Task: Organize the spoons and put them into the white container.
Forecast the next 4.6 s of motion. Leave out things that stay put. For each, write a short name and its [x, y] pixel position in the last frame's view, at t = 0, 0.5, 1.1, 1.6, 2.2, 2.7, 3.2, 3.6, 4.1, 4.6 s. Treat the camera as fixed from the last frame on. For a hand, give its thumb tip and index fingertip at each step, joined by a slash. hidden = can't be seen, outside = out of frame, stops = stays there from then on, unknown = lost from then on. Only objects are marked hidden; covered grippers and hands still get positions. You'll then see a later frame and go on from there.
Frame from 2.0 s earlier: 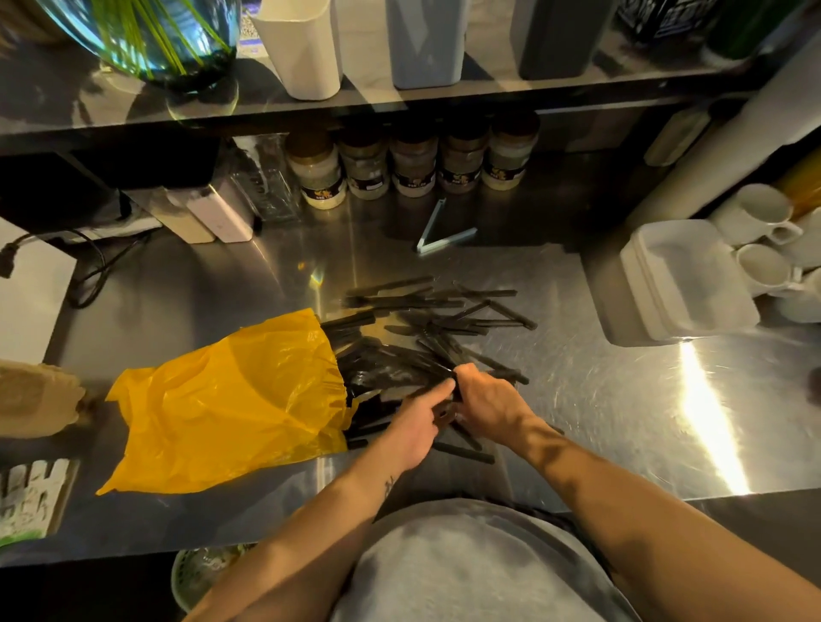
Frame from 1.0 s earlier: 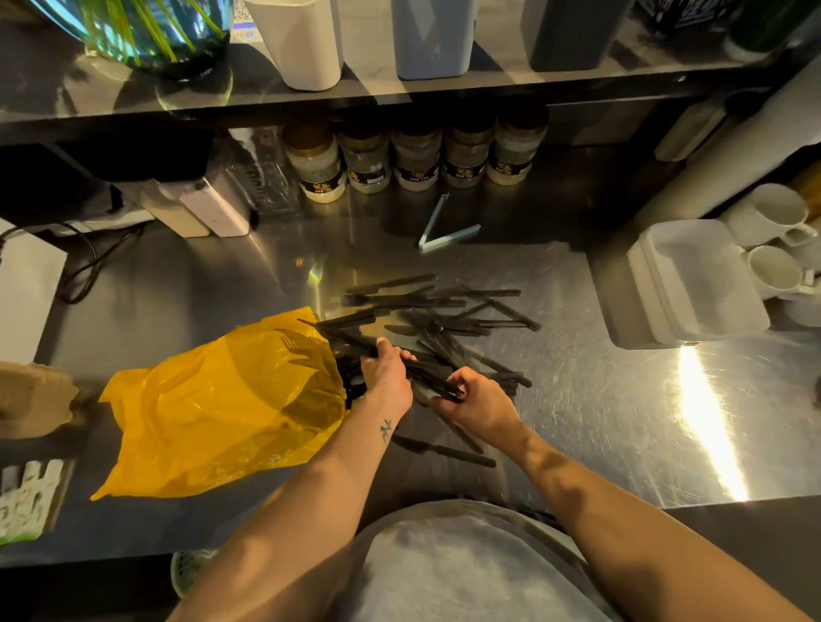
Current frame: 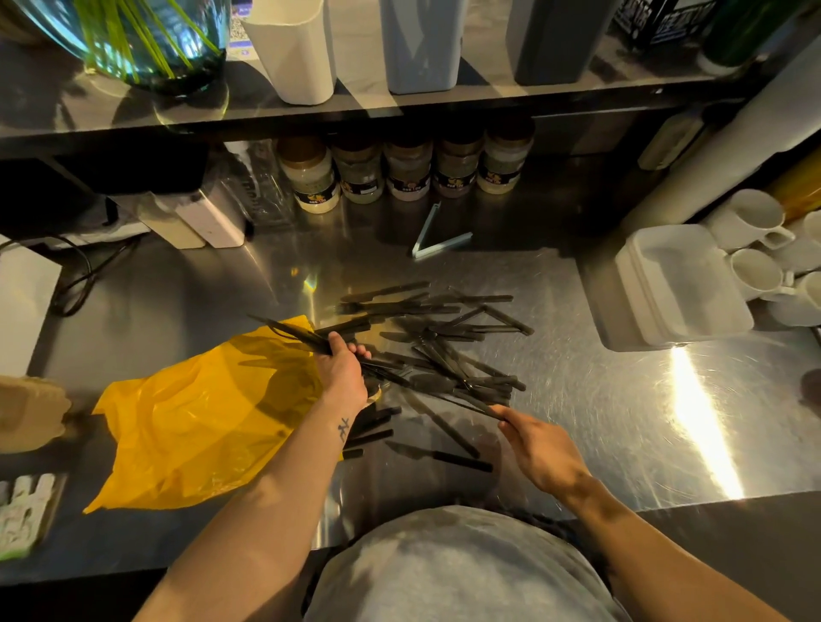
bunch of black plastic knives: [333, 349] [330, 353] [401, 363] [426, 380] [426, 370] [424, 360] [422, 351] [422, 377] [424, 383] [428, 387]
left hand: [337, 335]/[346, 342] [334, 338]/[348, 346] [420, 351]/[425, 358] [438, 365]/[446, 364] [437, 355]/[441, 356] [437, 344]/[441, 357] [445, 354]/[439, 359] [449, 382]/[440, 401] [444, 388]/[449, 398] [450, 395]/[450, 417]
right hand: [502, 422]/[490, 405] [513, 422]/[504, 402] [494, 414]/[488, 392] [480, 419]/[466, 378] [490, 394]/[458, 400] [475, 390]/[442, 394] [469, 375]/[422, 378] [446, 318]/[425, 327] [447, 324]/[431, 332] [465, 312]/[449, 291]

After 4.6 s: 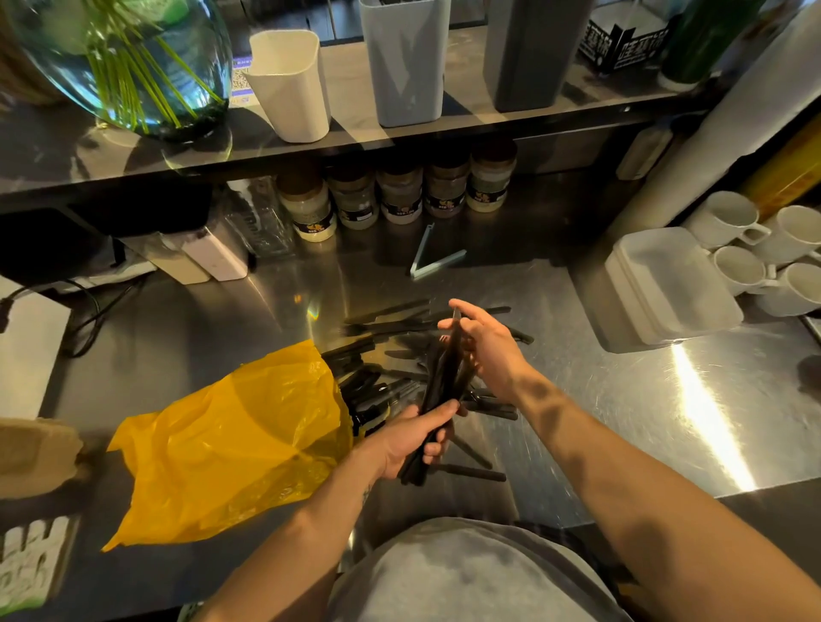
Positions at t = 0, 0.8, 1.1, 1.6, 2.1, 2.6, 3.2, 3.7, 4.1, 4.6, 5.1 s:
bunch of black plastic knives: [436, 399] [433, 414] [428, 418] [399, 404] [401, 358] [423, 322] [496, 237] [595, 5] outside outside outside
single black plastic knife: hidden [445, 373] [457, 324] [459, 404] [425, 435] stops
left hand: [458, 404]/[460, 426] [458, 416]/[464, 434] [444, 417]/[448, 436] [420, 391]/[423, 401] [413, 334]/[418, 344] [448, 319]/[445, 330] [513, 271]/[506, 251] [587, 98]/[553, 71] outside outside outside
right hand: [465, 324]/[449, 305] [443, 346]/[438, 349] [499, 298]/[499, 295] [481, 367]/[479, 365] [465, 385]/[433, 391] [452, 339]/[422, 349] [472, 234]/[479, 217] outside outside outside outside

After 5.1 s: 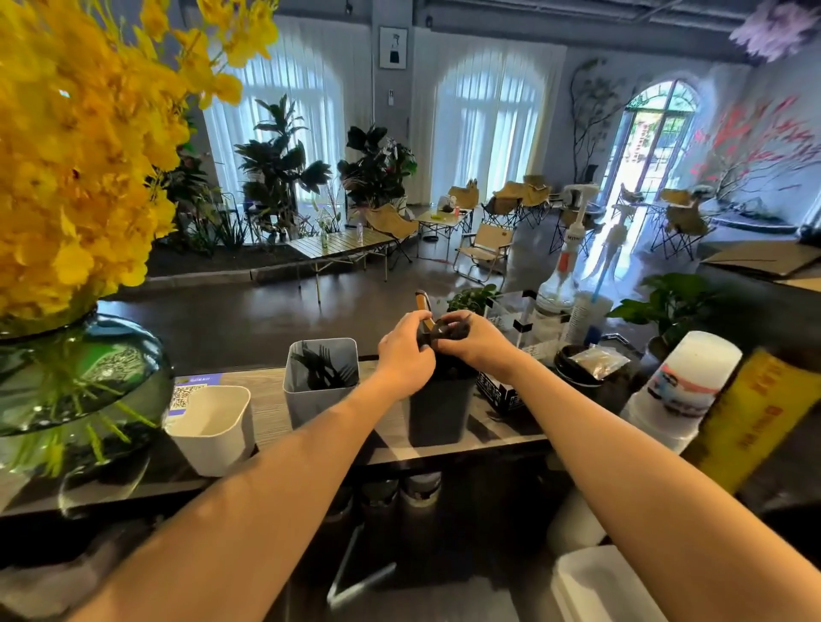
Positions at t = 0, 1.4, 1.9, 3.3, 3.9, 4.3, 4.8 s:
left hand: [423, 349]/[430, 314] outside outside outside outside outside outside
right hand: [433, 349]/[442, 323] outside outside outside outside outside outside

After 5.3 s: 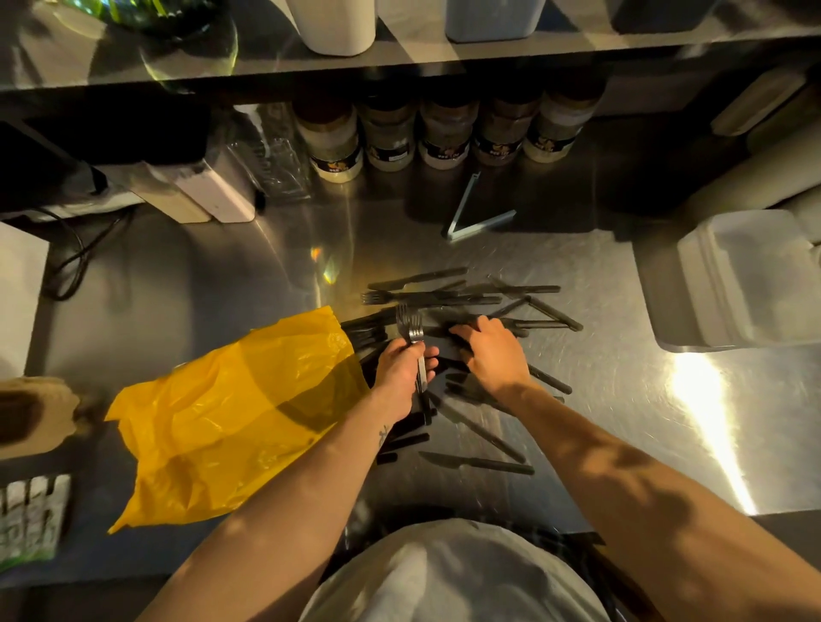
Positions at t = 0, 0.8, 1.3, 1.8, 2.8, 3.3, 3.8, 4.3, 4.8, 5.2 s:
bunch of black plastic forks: [417, 359] [412, 337] [387, 333] [372, 340] [377, 342] [413, 377] [434, 403] [500, 366] [522, 310] [574, 115]
left hand: [420, 345]/[423, 341] [411, 325]/[399, 310] [393, 328]/[390, 317] [375, 332]/[373, 322] [374, 331]/[382, 328] [420, 374]/[416, 361] [445, 393]/[446, 378] [506, 368]/[516, 359] [541, 330]/[526, 275] [580, 144]/[587, 96]
right hand: [468, 350]/[455, 322] [436, 293]/[434, 287] [414, 291]/[409, 289] [412, 291]/[408, 287] [405, 331]/[405, 320] [441, 393]/[448, 395] [478, 412]/[470, 416] [519, 338]/[508, 352] [536, 291]/[532, 284] [617, 48]/[622, 51]

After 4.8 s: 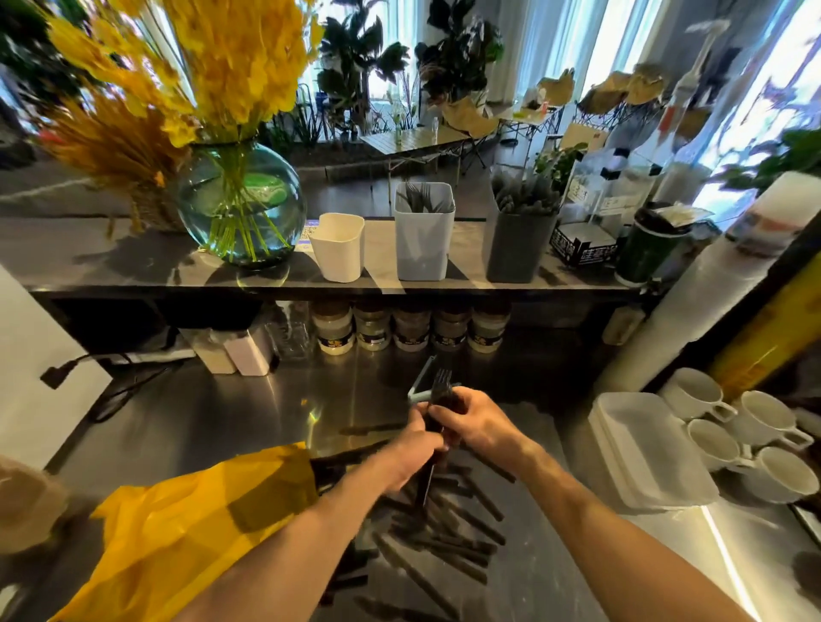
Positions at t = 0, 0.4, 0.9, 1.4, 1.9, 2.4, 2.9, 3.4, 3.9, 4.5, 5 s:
bunch of black plastic forks: [435, 430] [443, 309] [450, 182] [436, 157] [423, 199] [424, 197] [424, 197] hidden hidden hidden hidden
bunch of black plastic knives: hidden hidden hidden hidden hidden hidden [435, 531] [435, 531] [428, 532] [413, 547] [405, 546]
left hand: [443, 440]/[437, 404] [442, 322]/[445, 301] [402, 209]/[414, 185] [388, 152]/[408, 165] [401, 157]/[416, 169] [414, 194]/[429, 198] [407, 421]/[417, 422] [404, 525]/[416, 527] [387, 549]/[409, 569] [374, 548]/[398, 566] [368, 556]/[391, 573]
right hand: [430, 405]/[431, 403] [441, 283]/[444, 284] [456, 155]/[459, 156] [440, 132]/[442, 131] [419, 192]/[426, 175] [443, 226]/[445, 204] [464, 474]/[464, 455] [435, 578]/[462, 510] [419, 603]/[454, 507] [421, 598]/[434, 530] [434, 580]/[434, 562]

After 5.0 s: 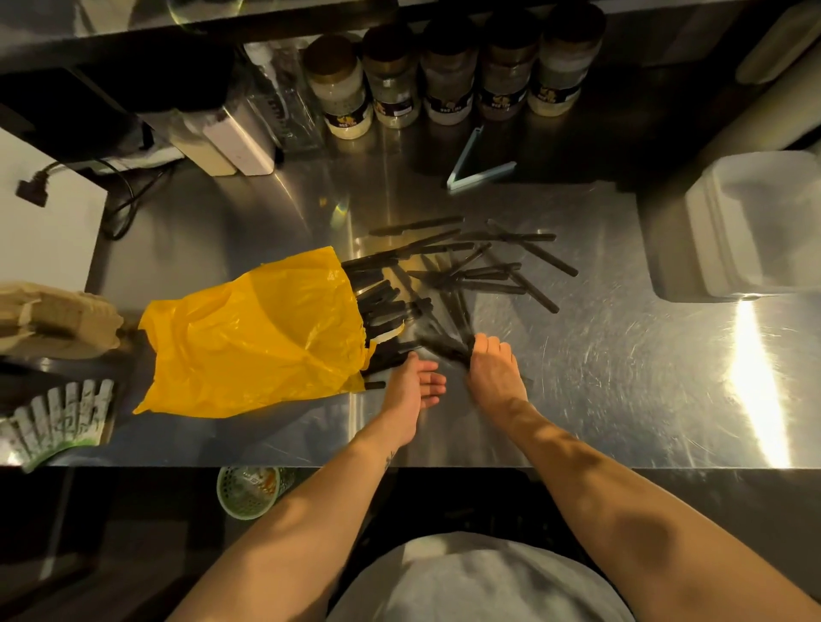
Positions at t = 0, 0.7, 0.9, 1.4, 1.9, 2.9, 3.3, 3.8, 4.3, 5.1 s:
bunch of black plastic knives: [452, 346] [452, 343] [445, 333] [434, 331] [396, 315] [375, 307] [400, 305] [416, 304] [454, 289] [507, 243]
left hand: [414, 356]/[439, 369] [471, 341]/[481, 344] [469, 333]/[472, 333] [432, 311]/[435, 307] [401, 297]/[403, 298] [395, 299]/[397, 300] [417, 288]/[430, 292] [431, 283]/[435, 288] [468, 267]/[471, 280] [532, 267]/[539, 238]
right hand: [482, 372]/[481, 357] [475, 370]/[476, 335] [472, 380]/[472, 335] [488, 317]/[463, 335] [457, 313]/[465, 304] [448, 326]/[449, 317] [428, 321]/[418, 315] [448, 323]/[439, 320] [484, 306]/[469, 304] [484, 209]/[492, 201]

